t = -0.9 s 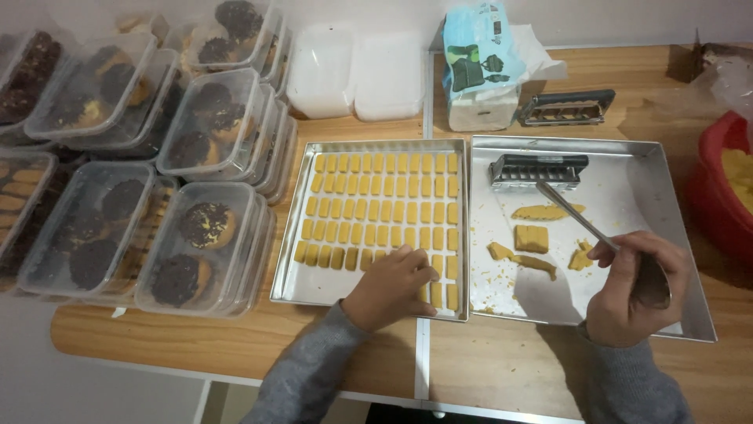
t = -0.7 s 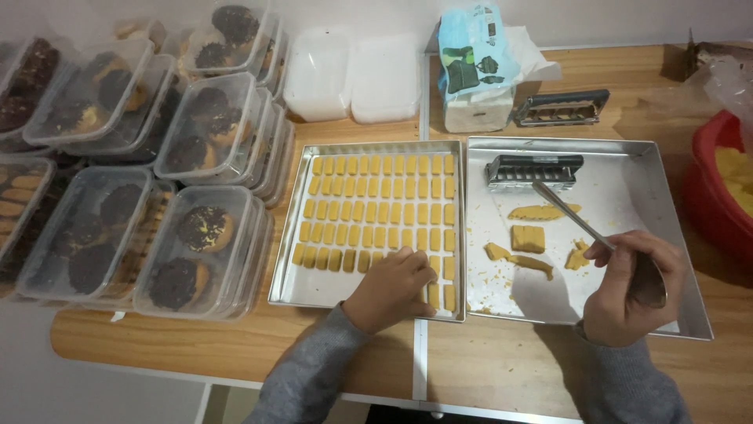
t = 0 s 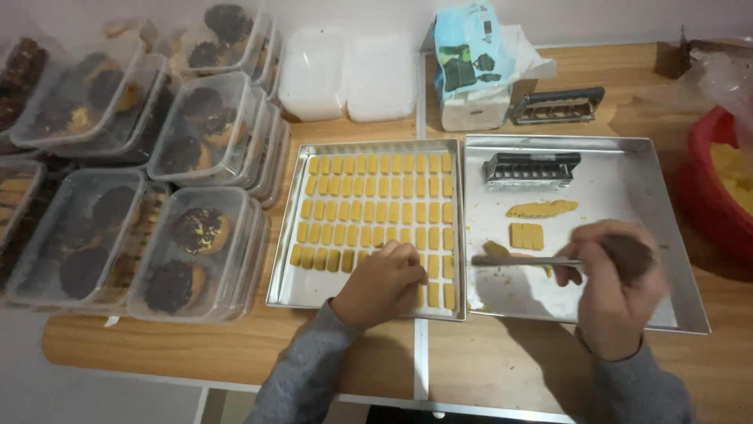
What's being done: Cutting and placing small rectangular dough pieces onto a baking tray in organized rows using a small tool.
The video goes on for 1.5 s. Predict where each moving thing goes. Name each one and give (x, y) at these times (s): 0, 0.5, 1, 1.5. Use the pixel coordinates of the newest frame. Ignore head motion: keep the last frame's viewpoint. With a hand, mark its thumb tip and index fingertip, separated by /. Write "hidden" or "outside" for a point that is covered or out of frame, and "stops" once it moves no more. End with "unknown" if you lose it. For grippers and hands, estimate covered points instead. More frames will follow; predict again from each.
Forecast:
small metal knife: (553, 261) (468, 260) (461, 261) (460, 261)
right hand: (579, 243)/(575, 243) (483, 232)/(473, 232) (477, 241)/(467, 236) (474, 236)/(464, 238)

